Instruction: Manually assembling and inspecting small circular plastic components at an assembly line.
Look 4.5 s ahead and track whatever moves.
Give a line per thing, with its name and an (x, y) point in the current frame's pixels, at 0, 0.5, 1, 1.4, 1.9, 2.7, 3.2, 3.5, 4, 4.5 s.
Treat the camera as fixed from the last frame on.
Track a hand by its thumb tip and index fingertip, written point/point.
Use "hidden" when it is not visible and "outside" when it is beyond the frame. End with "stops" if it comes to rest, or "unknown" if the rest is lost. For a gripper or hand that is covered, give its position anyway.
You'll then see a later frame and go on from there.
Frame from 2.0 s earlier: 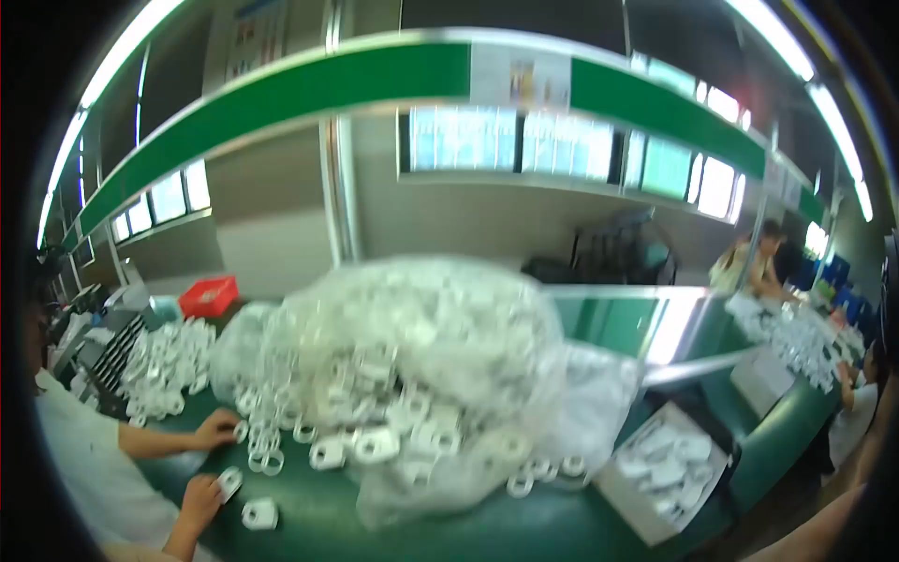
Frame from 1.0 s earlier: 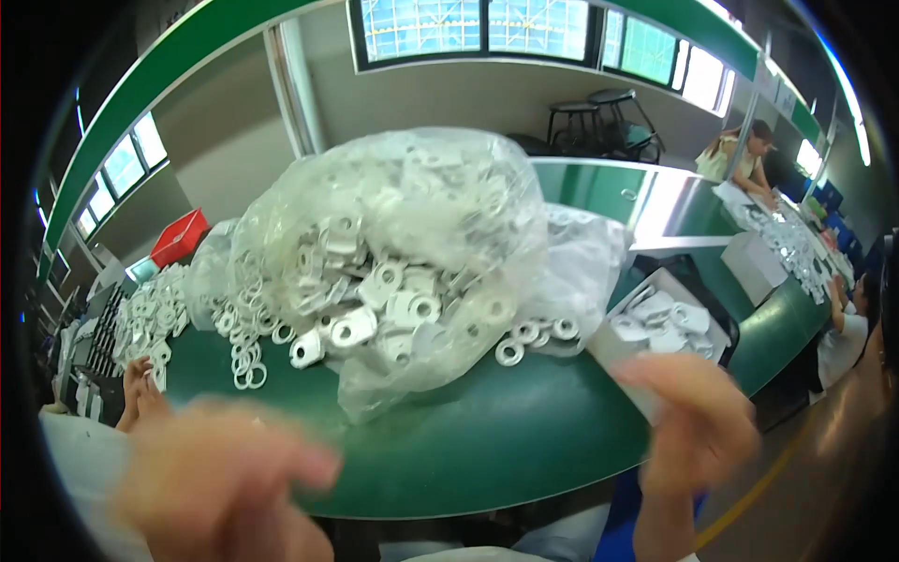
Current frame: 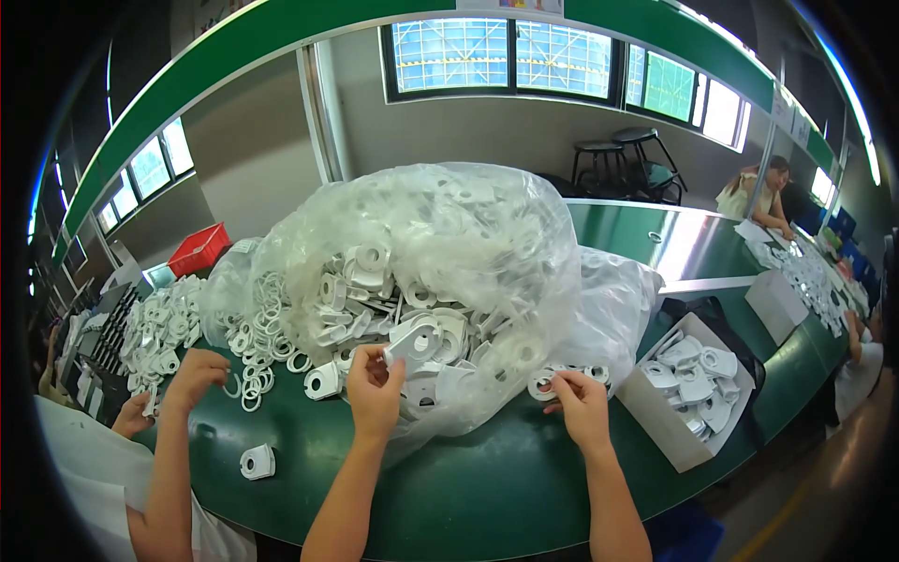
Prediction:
white plastic plate with round hole: (413, 344) (443, 411) (446, 415) (452, 429) (455, 435) (457, 434) (457, 432) (475, 413) (632, 384) (625, 394)
small white plastic washer: (544, 384) (462, 384) (466, 402) (462, 410) (463, 421) (459, 419) (458, 414) (478, 393) (635, 362) (630, 379)
bunch of thin white plastic rings: (264, 330) (264, 330) (264, 330) (264, 330) (270, 317) (256, 296) (245, 297) (262, 292) (549, 383) (592, 433)
left hand: (401, 360)/(390, 352) (446, 415)/(443, 380) (449, 409)/(441, 390) (307, 368)/(302, 357) (297, 352)/(277, 320) (256, 320)/(247, 298) (250, 321)/(241, 301) (274, 327)/(261, 297) (493, 431)/(477, 395) (549, 467)/(552, 434)
right hand: (552, 381)/(540, 384) (478, 402)/(467, 395) (471, 415)/(471, 389) (465, 414)/(455, 408) (463, 422)/(456, 421) (461, 423)/(454, 423) (458, 417)/(452, 417) (482, 397)/(473, 393) (641, 366)/(632, 363) (639, 383)/(631, 380)

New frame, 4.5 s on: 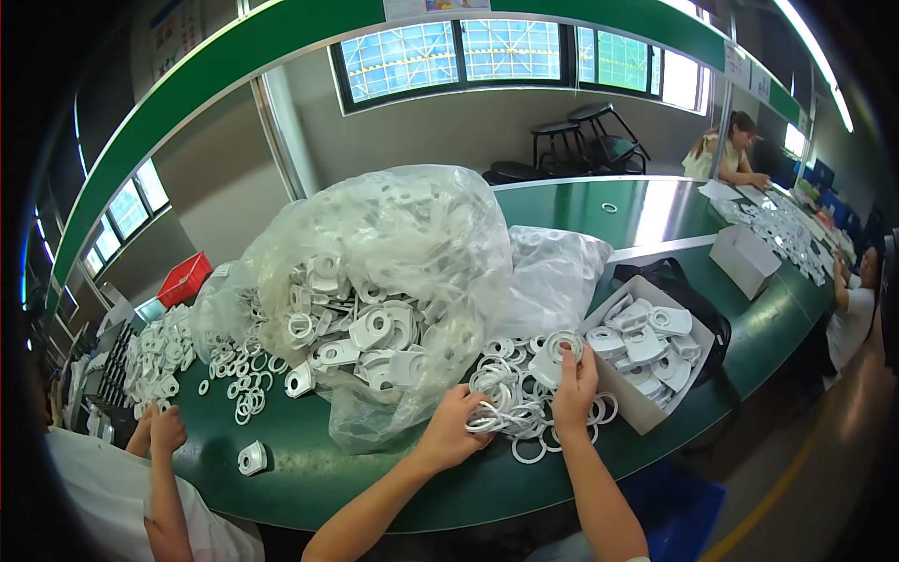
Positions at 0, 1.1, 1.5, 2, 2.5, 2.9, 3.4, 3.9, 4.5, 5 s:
white plastic plate with round hole: (553, 361) (473, 365) (413, 381) (408, 407) (406, 404) (410, 403) (406, 402) (413, 413) (406, 398) (408, 402)
small white plastic washer: (565, 347) (477, 350) (413, 366) (407, 391) (404, 389) (408, 389) (401, 389) (412, 403) (398, 387) (400, 394)
bunch of thin white plastic rings: (514, 398) (481, 410) stops
thin white plastic ring: hidden hidden (378, 372) (394, 388) (403, 389) (407, 389) (401, 389) (410, 402) (396, 388) (398, 393)
left hand: (492, 436)/(491, 404) (310, 331)/(307, 322) (378, 376)/(381, 365) (385, 378)/(388, 377) (389, 384)/(391, 379) (392, 395)/(394, 376) (388, 397)/(389, 387) (394, 403)/(404, 397) (376, 389)/(385, 377) (381, 395)/(387, 381)
right hand: (570, 349)/(563, 348) (484, 350)/(478, 344) (419, 364)/(411, 363) (422, 382)/(406, 386) (408, 407)/(402, 381) (411, 407)/(405, 371) (408, 400)/(400, 387) (419, 387)/(416, 405) (410, 406)/(405, 390) (411, 410)/(405, 394)

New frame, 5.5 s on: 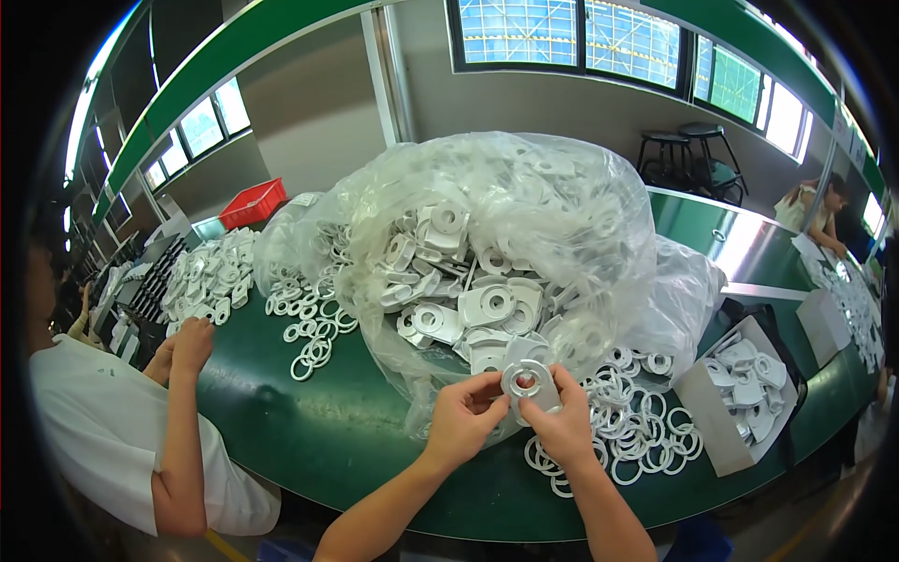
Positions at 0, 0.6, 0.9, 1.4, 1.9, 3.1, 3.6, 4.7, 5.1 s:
white plastic plate with round hole: (531, 391) (529, 392) (527, 408) (531, 410) (530, 412) (517, 393) (680, 377) hidden hidden
small white plastic washer: (525, 379) (524, 380) (534, 393) (537, 399) (537, 404) (518, 379) (682, 367) hidden hidden
thin white plastic ring: (524, 379) (522, 380) (532, 391) (536, 398) (535, 403) (518, 379) (682, 367) hidden hidden
white plastic plate with round hole: (438, 322) (438, 322) (438, 322) (438, 322) (438, 322) (438, 322) (438, 322) (489, 358) (524, 380)
left hand: (510, 400)/(513, 376) (498, 389)/(510, 381) (515, 400)/(520, 383) (516, 406)/(522, 387) (517, 408)/(521, 391) (509, 396)/(513, 371) (465, 363)/(463, 340) (489, 370)/(484, 352) (522, 398)/(515, 363)
right hand: (521, 400)/(527, 384) (523, 403)/(525, 382) (526, 395)/(525, 376) (526, 396)/(527, 386) (525, 402)/(526, 390) (522, 404)/(519, 369) (686, 383)/(696, 354) (645, 369)/(651, 371) (643, 369)/(652, 366)

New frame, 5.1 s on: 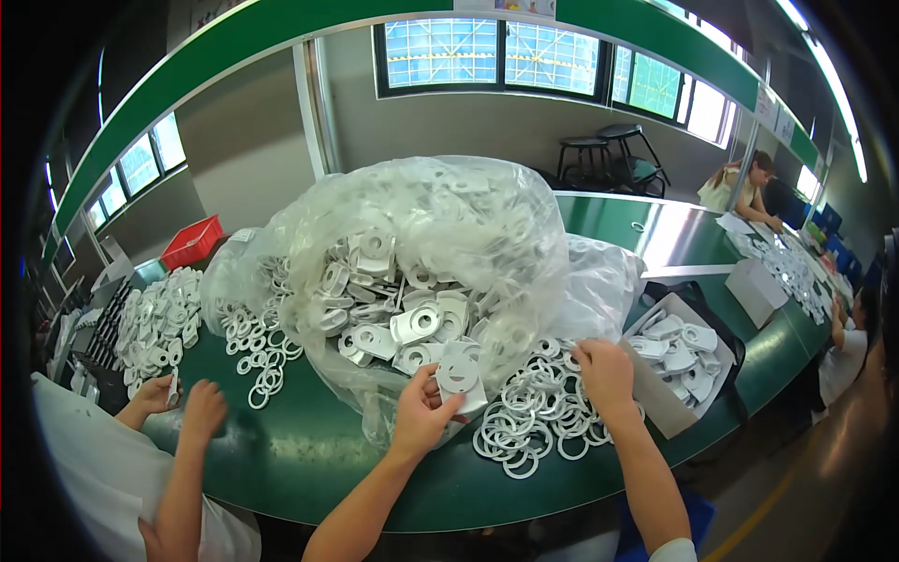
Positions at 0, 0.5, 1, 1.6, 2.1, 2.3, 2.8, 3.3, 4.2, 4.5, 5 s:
white plastic plate with round hole: (461, 379) (479, 392) (491, 408) (481, 395) (470, 396) (471, 390) (533, 354) (546, 357) (474, 377) (466, 393) (461, 393)
small white plastic washer: (576, 351) hidden hidden hidden (482, 388) (480, 380) (539, 339) (547, 344) (474, 364) (466, 379) (463, 378)
thin white plastic ring: hidden hidden hidden hidden hidden hidden hidden hidden (423, 354) (444, 374) (459, 375)
left hand: (462, 396)/(452, 366) (477, 404)/(470, 366) (480, 417)/(483, 383) (475, 410)/(471, 382) (471, 406)/(470, 390) (473, 399)/(478, 378) (503, 448)/(507, 434) (536, 398)/(529, 396) (419, 354)/(423, 345) (433, 371)/(437, 370) (439, 378)/(440, 382)
right hand: (573, 357)/(582, 353) (496, 379)/(484, 371) (491, 387)/(480, 389) (493, 398)/(486, 391) (493, 397)/(487, 387) (487, 395)/(475, 387) (547, 337)/(534, 332) (558, 340)/(546, 334) (484, 352)/(469, 354) (484, 365)/(467, 369) (474, 371)/(458, 370)

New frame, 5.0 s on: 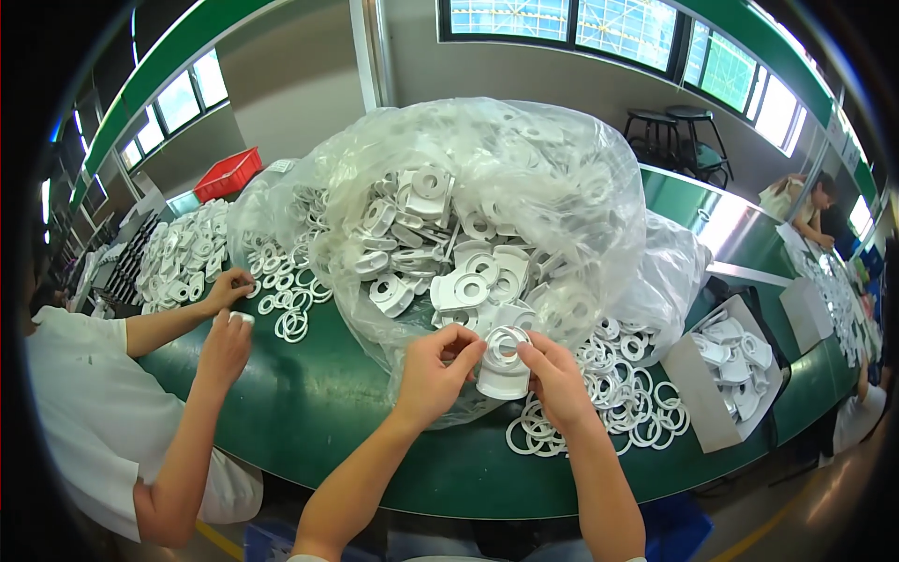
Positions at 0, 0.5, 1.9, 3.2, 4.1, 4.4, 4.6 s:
white plastic plate with round hole: (504, 365) (499, 368) (502, 359) (489, 368) (495, 383) (495, 372) (500, 352)
small white plastic washer: (507, 347) (500, 350) (497, 345) (489, 364) (494, 365) stops
thin white plastic ring: (504, 344) (500, 350) (497, 343) (489, 361) (495, 373) (495, 363) (500, 344)
left hand: (481, 345)/(482, 349) (484, 348)/(476, 348) (469, 345)/(477, 338) (481, 363)/(488, 351) (484, 375)/(483, 368) (481, 365)/(482, 357) (482, 365)/(490, 349)
right hand: (522, 343)/(503, 336) (498, 372)/(496, 333) (500, 369)/(498, 345) (503, 361)/(496, 366) (504, 369)/(510, 380) (503, 369)/(504, 370) (511, 371)/(505, 351)

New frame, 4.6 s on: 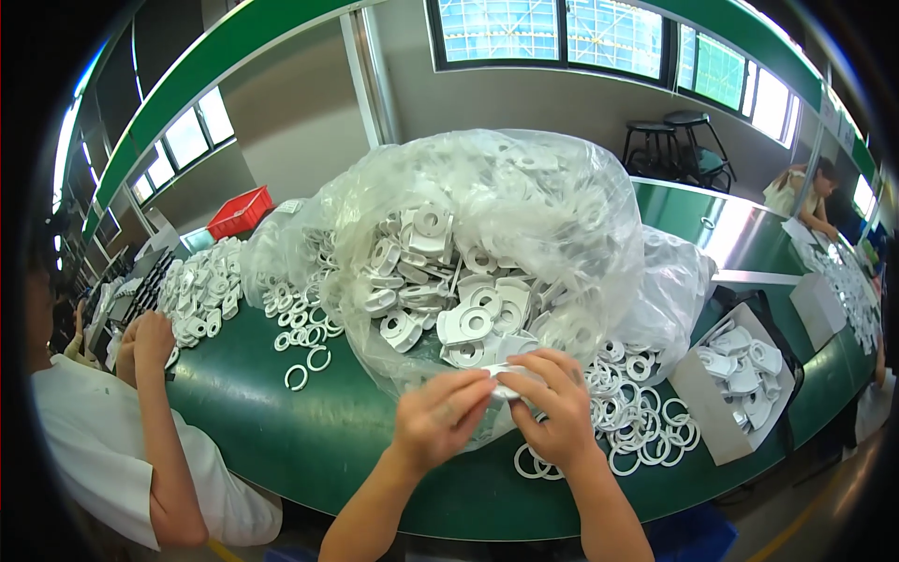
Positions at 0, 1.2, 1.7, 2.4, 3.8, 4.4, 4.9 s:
white plastic plate with round hole: (503, 382) (522, 409) (530, 404) (528, 406) (510, 384) (502, 388) (753, 345)
small white plastic washer: (503, 396) (519, 406) (522, 403) hidden (506, 376) (501, 382) (754, 327)
thin white plastic ring: (503, 375) (519, 406) (522, 401) (519, 402) (506, 376) (501, 380) (754, 327)
left hand: (487, 395)/(493, 380) (496, 402)/(506, 385) (497, 405)/(504, 388) (506, 410)/(502, 395) (503, 400)/(499, 373) (483, 387)/(484, 378) (462, 346)/(457, 323)
right hand: (515, 400)/(509, 381) (531, 379)/(527, 387) (522, 395)/(524, 388) (518, 404)/(525, 394) (512, 395)/(517, 378) (524, 396)/(513, 374) (756, 338)/(755, 327)

